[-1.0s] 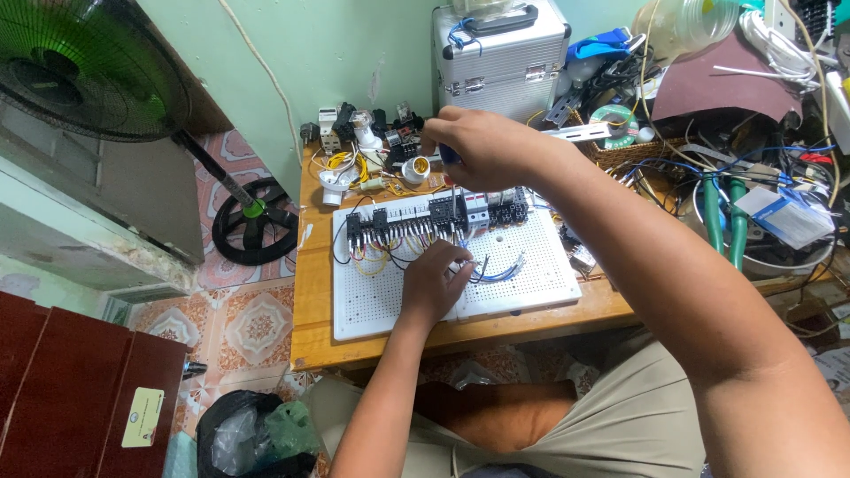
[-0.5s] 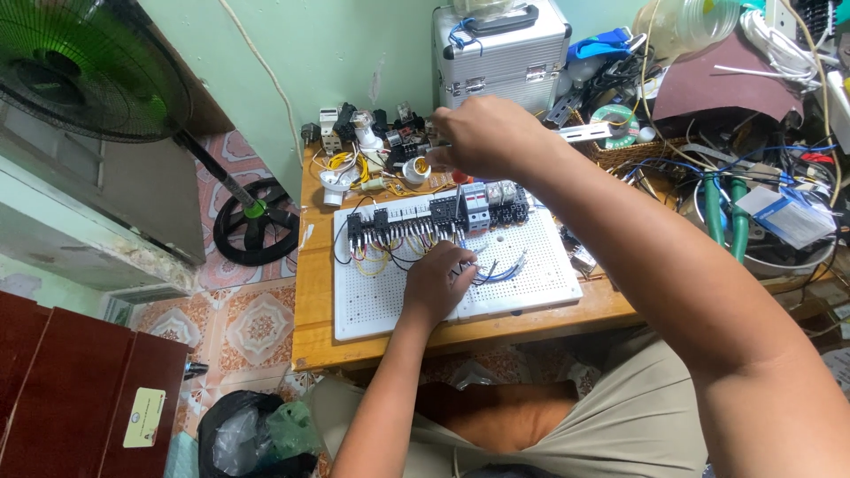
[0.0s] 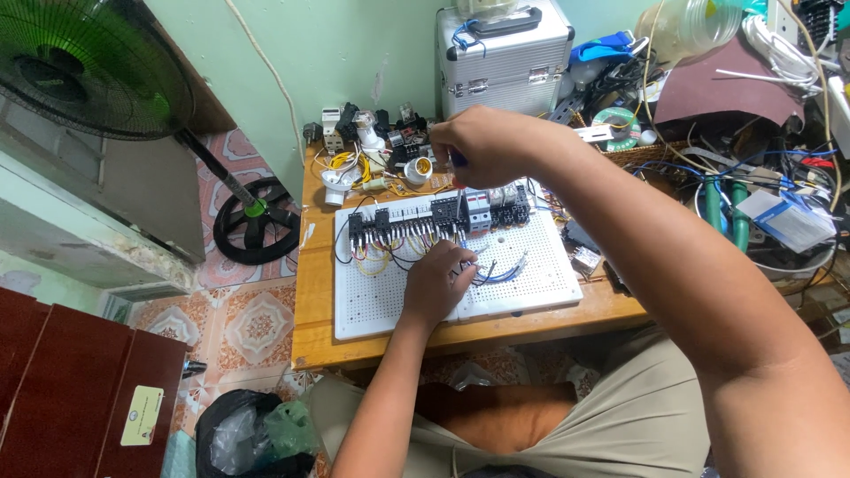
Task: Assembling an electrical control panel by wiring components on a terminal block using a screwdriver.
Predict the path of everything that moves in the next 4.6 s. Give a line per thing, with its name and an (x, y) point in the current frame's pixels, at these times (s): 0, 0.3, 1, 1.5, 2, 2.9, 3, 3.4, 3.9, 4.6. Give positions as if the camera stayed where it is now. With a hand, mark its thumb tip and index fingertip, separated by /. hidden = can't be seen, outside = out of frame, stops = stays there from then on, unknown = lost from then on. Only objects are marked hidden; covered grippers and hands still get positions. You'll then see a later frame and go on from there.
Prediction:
blue and orange screwdriver: (460, 182) (459, 181) (458, 183) (498, 151) (674, 388) (665, 372) (658, 343) (527, 187) (489, 184) (446, 177)
left hand: (471, 266)/(471, 259) (470, 268)/(472, 260) (470, 267)/(472, 261) (469, 266)/(471, 267) (542, 236)/(543, 236) (459, 216)/(457, 218) (444, 232)/(445, 233) (455, 250)/(452, 250) (462, 251)/(451, 256) (452, 255)/(450, 266)
right hand: (455, 173)/(448, 163) (454, 170)/(442, 152) (451, 167)/(441, 141) (509, 144)/(533, 131) (699, 370)/(687, 358) (692, 358)/(683, 348) (690, 334)/(691, 321) (541, 168)/(560, 156) (493, 166)/(509, 150) (425, 147)/(442, 139)

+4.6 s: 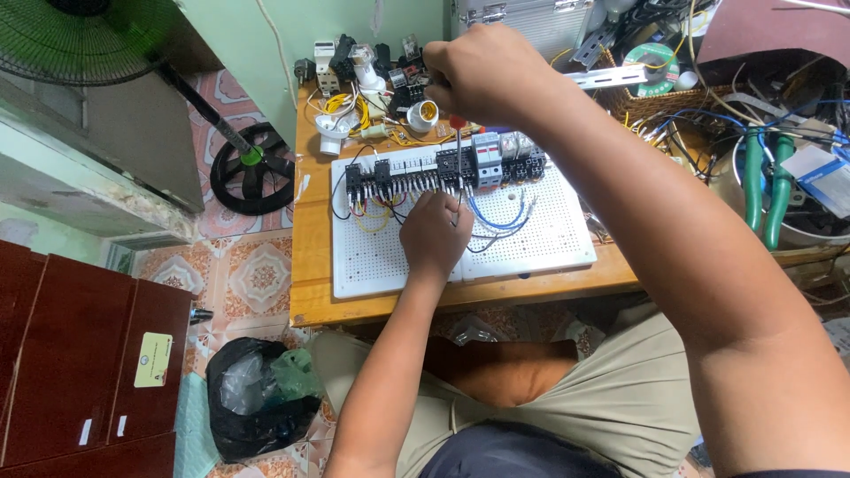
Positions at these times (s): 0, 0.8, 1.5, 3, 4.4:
blue and orange screwdriver: (457, 123) (461, 122) (460, 130) (465, 128) (733, 396)
short black wire: (473, 251) (478, 251) (482, 254) (483, 252) (466, 229)
left hand: (460, 212)/(457, 223) (459, 213)/(459, 220) (459, 217)/(458, 227) (461, 213)/(459, 224) (591, 155)/(587, 169)
right hand: (434, 86)/(454, 77) (467, 112)/(446, 92) (451, 119)/(445, 99) (457, 118)/(446, 83) (746, 354)/(715, 332)

